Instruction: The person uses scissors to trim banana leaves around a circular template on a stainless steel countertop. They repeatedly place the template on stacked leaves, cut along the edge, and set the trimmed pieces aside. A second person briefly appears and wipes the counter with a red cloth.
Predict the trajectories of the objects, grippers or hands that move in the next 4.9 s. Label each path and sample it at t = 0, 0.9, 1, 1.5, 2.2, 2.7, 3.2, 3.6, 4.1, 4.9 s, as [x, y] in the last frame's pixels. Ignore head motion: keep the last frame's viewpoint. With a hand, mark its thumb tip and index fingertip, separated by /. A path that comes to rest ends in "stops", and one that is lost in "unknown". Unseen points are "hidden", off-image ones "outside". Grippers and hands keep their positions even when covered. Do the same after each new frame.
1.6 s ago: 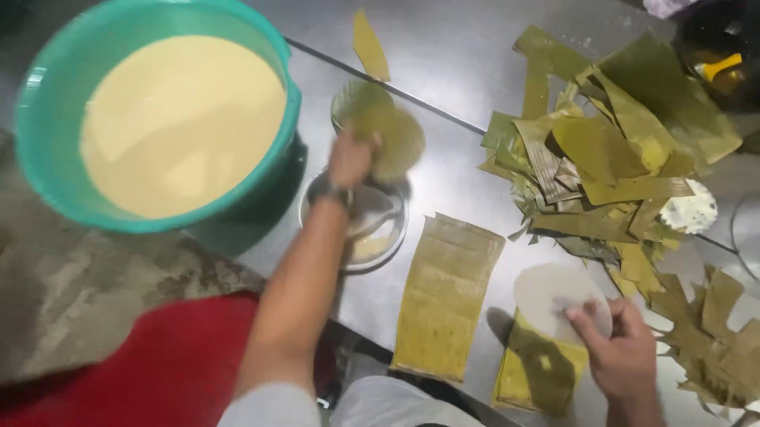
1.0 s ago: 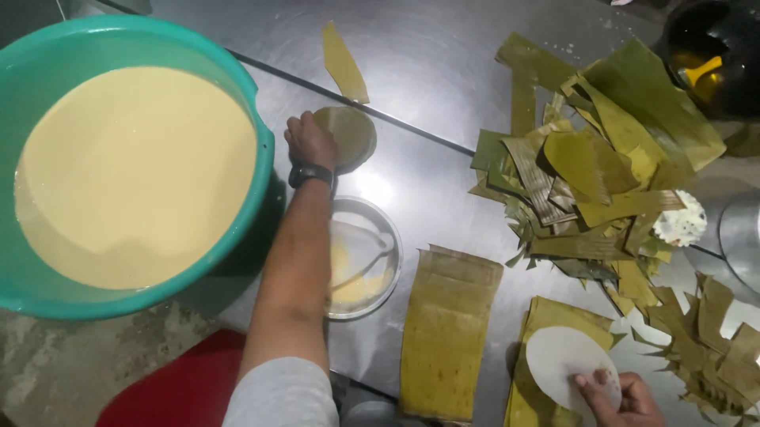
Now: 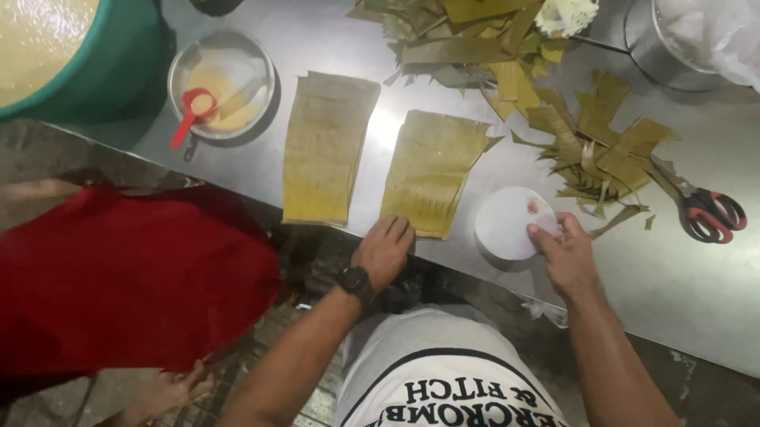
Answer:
white round plastic template: [515, 223] [475, 211] [474, 209] [471, 208] [440, 231] [434, 229] [441, 224] [488, 212] [465, 203] [537, 151]
red and black scissors: [701, 206] [701, 206] [701, 206] [701, 206] [701, 206] [701, 206] [701, 206] [701, 206] [700, 177] outside
short stack of banana leaves: [433, 173] [443, 225] [442, 224] [441, 223] [452, 221] [450, 223] [456, 234] [498, 225] [456, 203] [475, 66]
left hand: [402, 248]/[410, 229] [404, 274]/[382, 247] [390, 263]/[375, 250] [393, 252]/[412, 240] [418, 249]/[419, 241] [415, 247]/[415, 240] [411, 239]/[412, 223] [448, 225]/[450, 220] [438, 217]/[434, 212] [482, 167]/[550, 107]
right hand: [533, 229]/[538, 221] [493, 212]/[495, 207] [491, 210]/[497, 207] [488, 209]/[496, 206] [456, 226]/[462, 218] [452, 224]/[473, 214] [491, 257]/[465, 256] [531, 224]/[532, 196] [707, 185]/[711, 181] [736, 245]/[738, 241]

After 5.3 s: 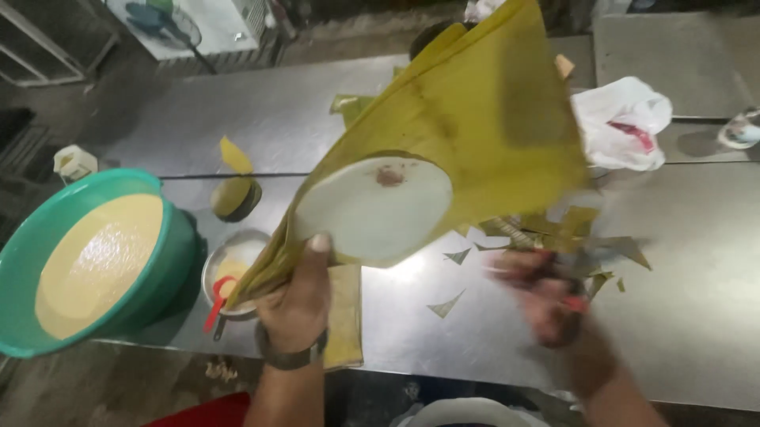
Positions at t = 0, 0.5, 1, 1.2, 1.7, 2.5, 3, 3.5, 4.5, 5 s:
white round plastic template: [374, 210] [359, 213] [321, 220] [328, 223] [333, 222] [367, 229] [371, 234] [378, 244] [393, 262] [412, 267]
red and black scissors: [568, 282] [529, 176] [418, 286] [416, 279] [422, 274] [444, 264] [453, 266] [460, 270] [479, 277] [493, 282]
short stack of banana leaves: [439, 148] [381, 176] [333, 174] [341, 175] [349, 173] [388, 182] [399, 193] [409, 207] [416, 237] [421, 247]
left hand: [322, 244]/[310, 210] [330, 255]/[321, 236] [309, 274]/[288, 259] [314, 275]/[292, 258] [323, 273]/[298, 256] [338, 271]/[320, 250] [333, 269]/[320, 243] [334, 274]/[330, 252] [344, 277]/[350, 260] [361, 276]/[368, 251]
right hand: [552, 305]/[550, 254] [492, 208]/[473, 186] [410, 305]/[391, 291] [399, 300]/[394, 282] [402, 293]/[409, 291] [429, 284]/[430, 279] [445, 293]/[446, 278] [451, 293]/[451, 272] [476, 307]/[479, 286] [489, 315]/[493, 297]

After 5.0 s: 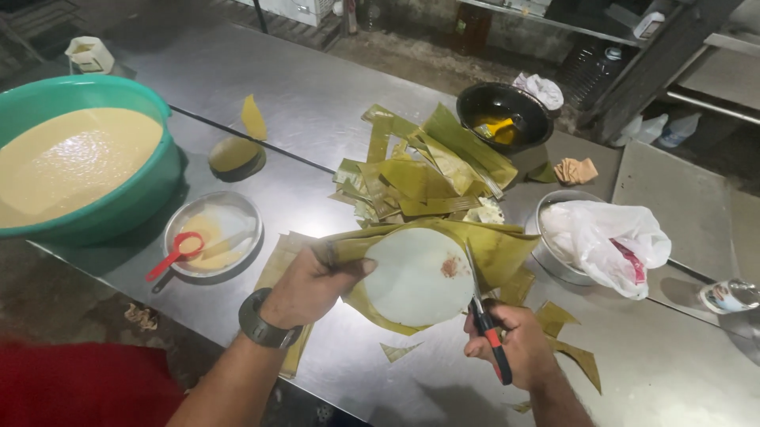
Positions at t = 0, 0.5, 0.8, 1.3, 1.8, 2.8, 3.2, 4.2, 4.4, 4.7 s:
white round plastic template: [418, 276] [431, 285] [429, 289] [430, 294] [429, 296] [433, 308] [405, 286] [384, 284] [392, 291] [395, 286]
red and black scissors: [483, 318] [497, 324] [499, 331] [504, 334] [500, 339] [496, 283] [472, 265] [454, 331] [464, 330] [476, 331]
short stack of banana leaves: [433, 261] [439, 271] [433, 275] [430, 276] [423, 280] [424, 279] [401, 256] [382, 252] [393, 258] [400, 260]
left hand: [368, 268]/[381, 247] [387, 269]/[400, 258] [389, 270]/[404, 256] [395, 272]/[409, 256] [403, 272]/[417, 258] [360, 251]/[403, 258] [392, 283]/[396, 266] [369, 286]/[374, 266] [376, 289]/[382, 264] [380, 286]/[389, 258]
right hand: [465, 349]/[474, 334] [477, 354]/[485, 341] [480, 363]/[491, 347] [489, 365]/[498, 348] [489, 361]/[492, 347] [459, 296]/[467, 298] [439, 280]/[450, 284] [436, 352]/[443, 349] [448, 354]/[455, 346] [460, 356]/[469, 348]

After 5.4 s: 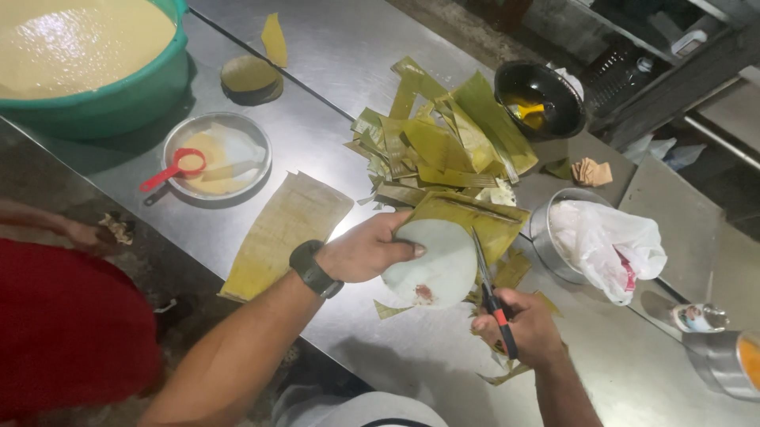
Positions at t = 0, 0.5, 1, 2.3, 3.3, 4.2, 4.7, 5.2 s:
white round plastic template: [429, 262] [433, 276] [441, 289] [417, 301] [399, 244] [395, 244] [401, 257] [409, 268]
red and black scissors: [494, 302] [511, 312] [516, 317] [470, 314] [469, 262] [443, 303] [455, 304] [465, 307]
short stack of banana leaves: [449, 240] [451, 257] [457, 274] [425, 292] [402, 243] [400, 240] [405, 253] [410, 265]
left hand: [421, 254]/[436, 237] [432, 263]/[450, 249] [440, 277]/[451, 249] [427, 294]/[433, 291] [391, 248]/[397, 228] [387, 248]/[395, 228] [391, 257]/[402, 234] [397, 265]/[415, 243]
right hand: [476, 326]/[484, 321] [496, 337]/[505, 323] [501, 345]/[511, 329] [455, 332]/[450, 334] [436, 281]/[442, 281] [428, 318]/[428, 319] [437, 324]/[438, 318] [451, 333]/[454, 323]

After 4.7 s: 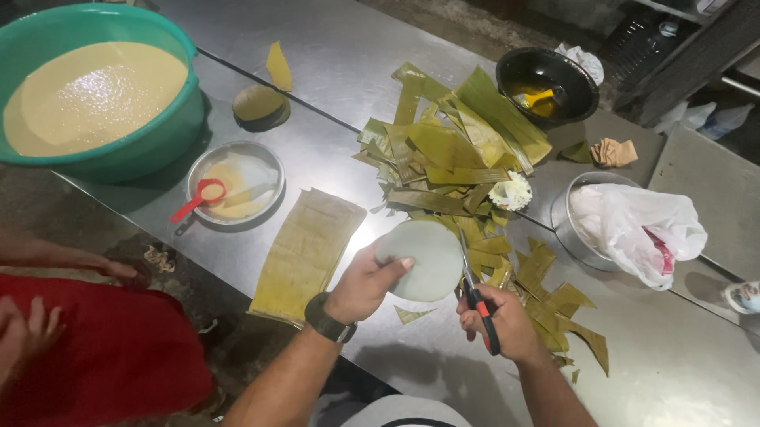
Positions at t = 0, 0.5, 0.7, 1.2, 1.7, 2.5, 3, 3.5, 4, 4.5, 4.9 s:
white round plastic template: [418, 260] [419, 267] [418, 267] [414, 267] [430, 262] [388, 213] [286, 190] [288, 189] [393, 220] [418, 271] [357, 222]
red and black scissors: [476, 299] [489, 301] [496, 303] [503, 312] [509, 321] [464, 310] [485, 298] stops
short stack of banana leaves: [422, 255] [426, 266] [428, 268] [426, 274] [433, 279] [394, 236] [337, 228] [318, 237] [286, 162] [278, 128] [243, 108]
left hand: [408, 261]/[417, 237] [414, 267]/[430, 244] [418, 267]/[435, 249] [420, 273]/[439, 258] [426, 280]/[445, 269] [384, 247]/[394, 239] [349, 254]/[362, 244] [308, 234]/[329, 231] [284, 170]/[290, 162] [267, 132]/[264, 123] [268, 185]/[259, 191]
right hand: [462, 318]/[463, 313] [478, 327]/[479, 316] [484, 329]/[489, 320] [490, 337]/[495, 319] [494, 344]/[504, 330] [457, 320]/[470, 306] [360, 244]/[365, 215] [372, 227]/[383, 220] [457, 274]/[459, 266] [471, 303]/[485, 318] [422, 264]/[429, 268]

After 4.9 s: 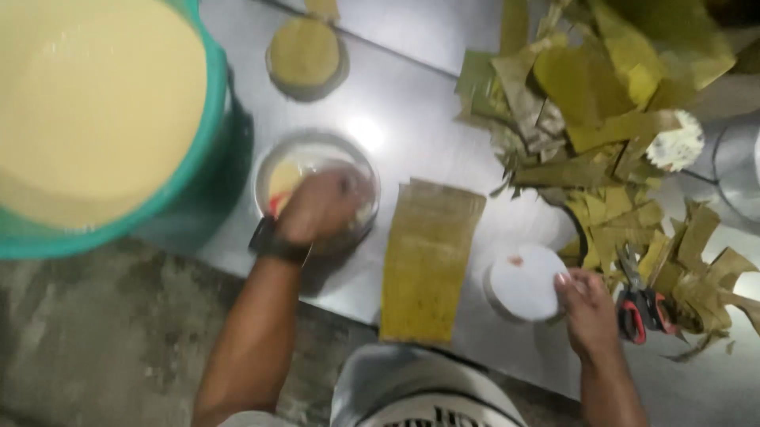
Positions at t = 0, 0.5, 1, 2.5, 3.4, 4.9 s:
white round plastic template: [528, 281] [516, 322] [520, 337] stops
red and black scissors: [638, 300] [638, 300] [638, 300] [566, 397] [444, 370] [423, 358]
long stack of banana leaves: [429, 261] [417, 257] [369, 289] [405, 288] [403, 312] [401, 323]
left hand: [361, 187]/[342, 185] [380, 324]/[377, 336] [318, 343]/[316, 334] [364, 327]/[364, 313] [354, 343]/[358, 328] [353, 347]/[359, 335]
right hand: [561, 275]/[562, 273] [527, 288]/[540, 281] [688, 336]/[689, 322] [561, 420]/[545, 387] [440, 389]/[447, 390] [412, 359]/[421, 377]

